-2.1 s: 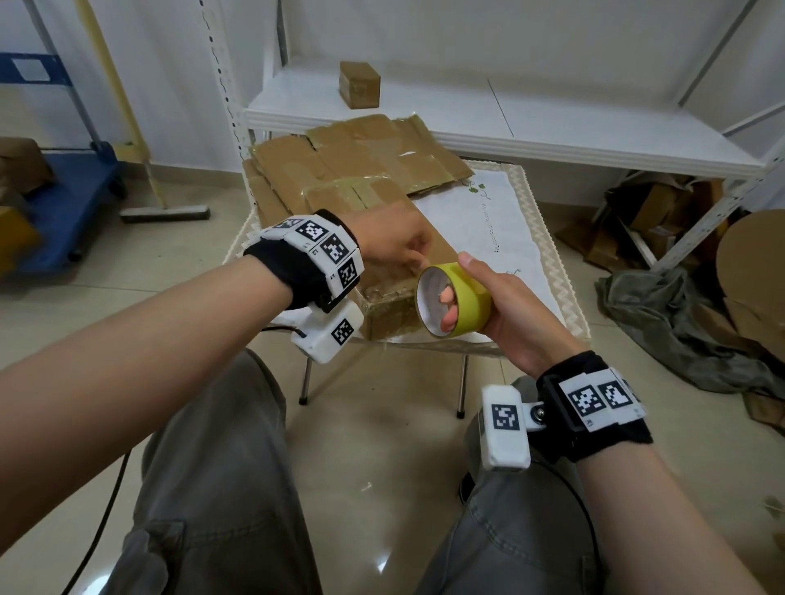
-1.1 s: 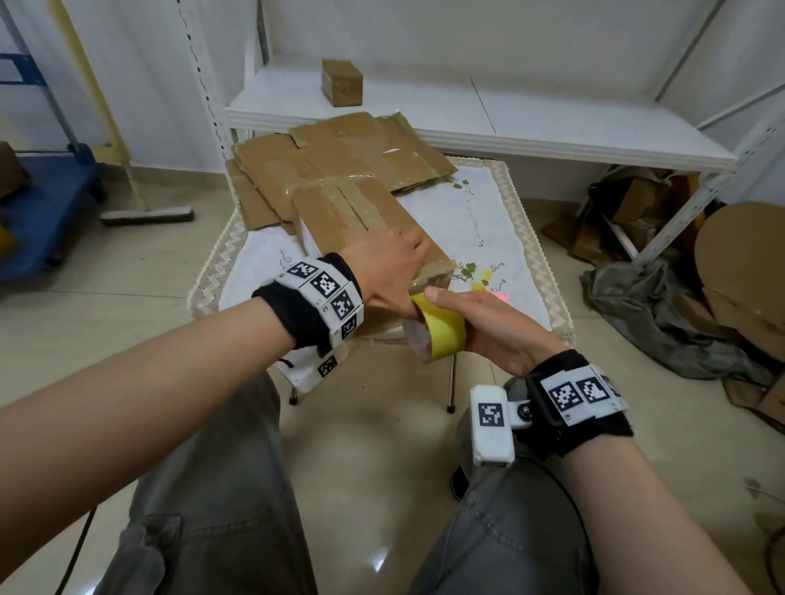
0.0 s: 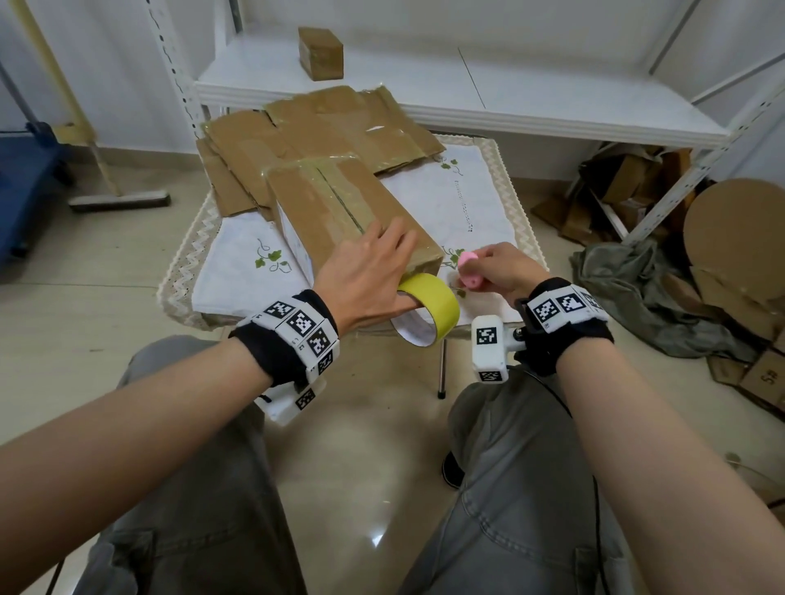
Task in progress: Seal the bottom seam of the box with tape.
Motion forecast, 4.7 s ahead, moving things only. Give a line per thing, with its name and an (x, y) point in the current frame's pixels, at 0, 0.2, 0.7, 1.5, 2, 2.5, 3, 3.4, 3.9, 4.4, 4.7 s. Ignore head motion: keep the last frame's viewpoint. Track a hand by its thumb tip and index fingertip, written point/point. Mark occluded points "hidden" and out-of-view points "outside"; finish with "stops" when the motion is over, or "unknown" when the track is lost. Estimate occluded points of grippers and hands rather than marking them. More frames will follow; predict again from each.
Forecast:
yellow tape roll: (426, 308) (418, 313) (419, 300) (388, 253) (391, 251) (390, 255) (388, 262) stops
brown cardboard box with black lettering: (350, 227) (350, 227) (343, 218) (373, 177) (374, 174) (376, 175) (378, 186) (378, 186) (378, 186) (372, 185) (371, 185)
small pink cutter: (469, 269) (468, 258) (455, 231) (462, 207) (428, 177) (421, 194) (437, 200) (450, 204) (466, 209) (407, 217) (398, 217)
left hand: (422, 293)/(392, 268) (397, 292)/(386, 270) (385, 277)/(400, 240) (400, 234)/(409, 197) (399, 256)/(396, 196) (381, 272)/(376, 182) (339, 298)/(295, 237) (290, 337)/(287, 241) (350, 266)/(365, 170) (398, 256)/(382, 202) (399, 261)/(384, 205)
right hand: (468, 275)/(463, 272) (457, 254)/(462, 254) (419, 240)/(427, 228) (430, 208)/(434, 199) (432, 186)/(411, 182) (418, 201)/(408, 191) (415, 291)/(445, 247) (436, 304)/(454, 248) (461, 215)/(463, 200) (412, 223)/(389, 213) (394, 232)/(384, 204)

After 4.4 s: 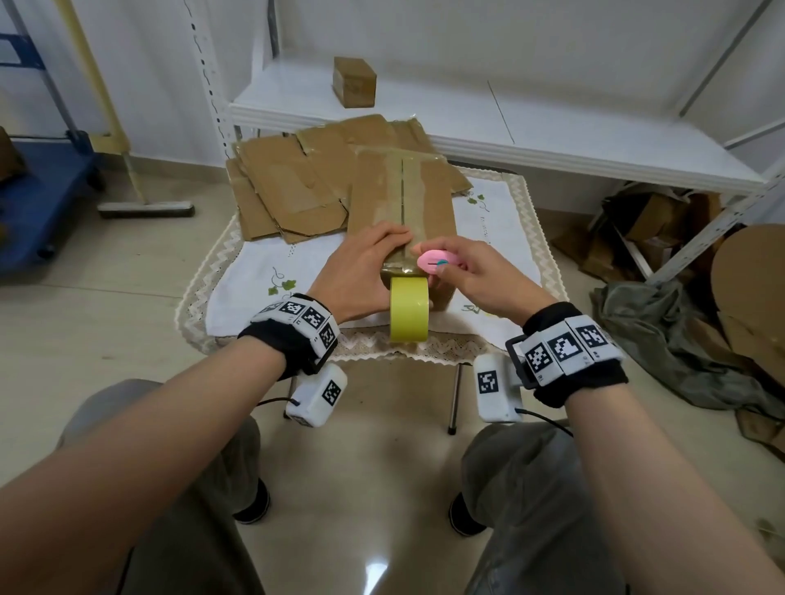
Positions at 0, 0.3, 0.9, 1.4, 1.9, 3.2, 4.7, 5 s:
small pink cutter: (438, 260) (429, 260) (413, 260) (416, 261) (457, 258) hidden hidden hidden
left hand: (425, 299)/(411, 240) (426, 303)/(413, 243) (421, 293)/(411, 250) (424, 297)/(412, 247) (433, 301)/(410, 239) (420, 297)/(411, 238) (430, 271)/(402, 244) (425, 255)/(402, 242)
right hand: (442, 266)/(419, 254) (423, 274)/(414, 245) (409, 275)/(402, 228) (413, 273)/(408, 228) (449, 273)/(443, 230) (406, 284)/(433, 258) (412, 293)/(440, 273) (409, 301)/(438, 276)

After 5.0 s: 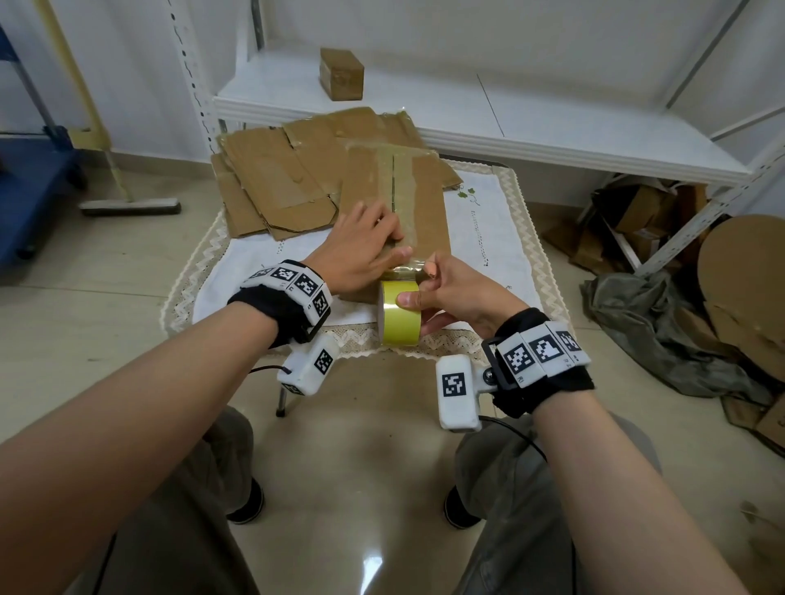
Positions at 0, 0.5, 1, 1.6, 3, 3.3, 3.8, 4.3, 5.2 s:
small pink cutter: hidden hidden hidden hidden (423, 258) (411, 268) (401, 276) (467, 291) hidden
left hand: (415, 251)/(392, 238) (421, 277)/(391, 244) (407, 277)/(393, 238) (409, 272)/(395, 241) (408, 322)/(399, 242) stops
right hand: (399, 298)/(429, 272) (401, 297)/(428, 273) (399, 302)/(427, 278) (395, 316)/(427, 280) (428, 267)/(410, 253) (411, 275)/(391, 263) (395, 287)/(399, 281) (469, 298)/(469, 291) (401, 307)/(403, 323)

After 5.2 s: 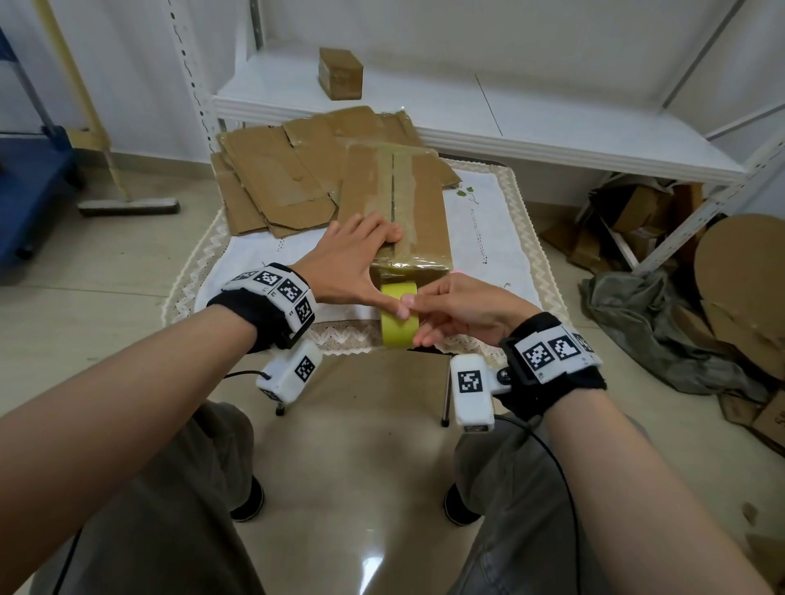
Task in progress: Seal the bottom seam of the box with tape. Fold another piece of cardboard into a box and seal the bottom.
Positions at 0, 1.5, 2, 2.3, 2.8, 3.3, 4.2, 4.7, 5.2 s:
yellow tape roll: (399, 314) (498, 265) stops
brown cardboard box with black lettering: (394, 221) (394, 219) (395, 161) (391, 182) (392, 227) (382, 212) (424, 234) (373, 200) (379, 186)
left hand: (408, 311)/(400, 233) (359, 198)/(343, 211) (339, 179)/(369, 200) (342, 193)/(367, 217) (348, 196)/(357, 230) (326, 242)/(324, 249) (333, 327)/(321, 256) (329, 155)/(366, 198) (286, 152)/(323, 161)
right hand: (402, 302)/(403, 318) (422, 227)/(432, 261) (457, 177)/(431, 193) (457, 183)/(392, 223) (455, 229)/(396, 265) (436, 210)/(398, 236) (474, 244)/(420, 261) (429, 200)/(413, 192) (415, 211)/(442, 204)

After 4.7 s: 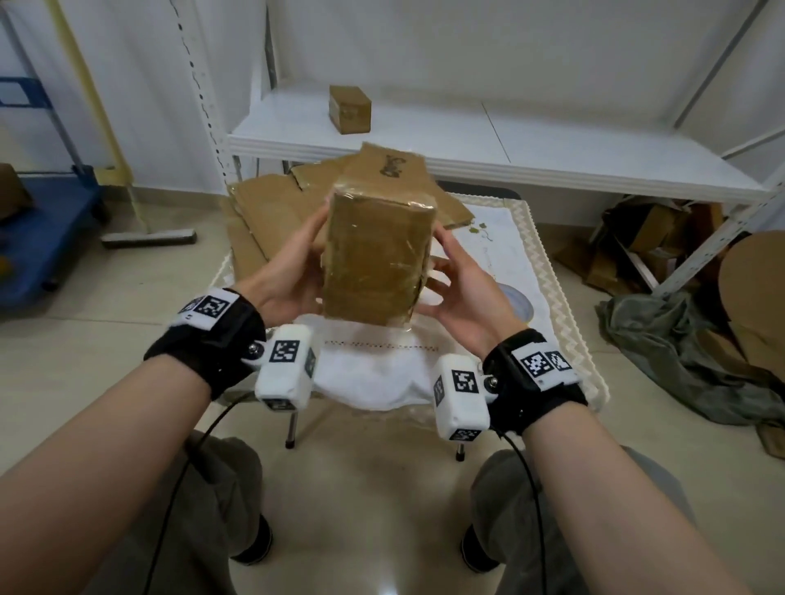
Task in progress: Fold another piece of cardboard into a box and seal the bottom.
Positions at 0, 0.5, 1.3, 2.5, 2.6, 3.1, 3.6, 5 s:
brown cardboard box with black lettering: (379, 238) (383, 225) (424, 200) (496, 205) (495, 209) (490, 212) (499, 211) (499, 211)
flattened brown cardboard carton: (294, 206) (294, 206) (294, 206) (294, 206) (294, 206) (294, 206) (294, 206) (353, 113)
left hand: (334, 197)/(373, 235) (292, 195)/(329, 200) (444, 215)/(399, 192) (470, 170)/(480, 170) (493, 166)/(497, 178) (445, 220)/(435, 220) (332, 352)/(330, 282) (290, 167)/(267, 149)
right hand: (436, 236)/(420, 228) (422, 249)/(450, 237) (450, 227)/(490, 198) (557, 187)/(553, 184) (541, 192)/(546, 188) (544, 213)/(557, 209) (409, 339)/(398, 323) (395, 276)/(431, 244)

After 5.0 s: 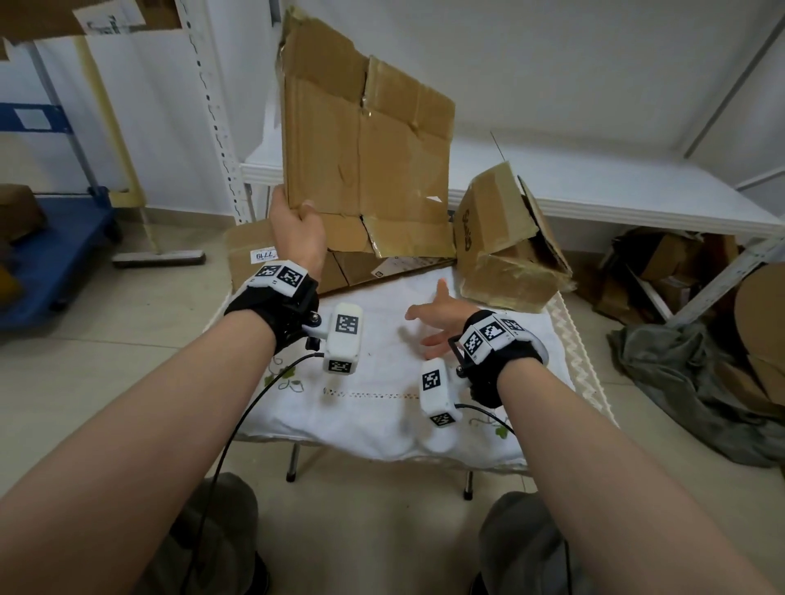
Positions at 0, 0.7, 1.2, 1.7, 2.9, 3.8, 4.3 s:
flattened brown cardboard carton: (365, 153) (341, 168) (342, 190) (331, 179) (266, 122) (299, 241) (369, 170)
left hand: (301, 205)/(278, 187) (292, 228)/(268, 218) (306, 228)/(294, 207) (350, 195)/(331, 185) (385, 286)/(371, 285) (268, 279)/(270, 269) (292, 226)/(302, 215)
right hand: (405, 315)/(442, 281) (426, 312)/(460, 289) (410, 299)/(423, 284) (373, 248)/(421, 192) (382, 175)/(367, 142) (426, 273)/(425, 237) (487, 240)/(539, 227)

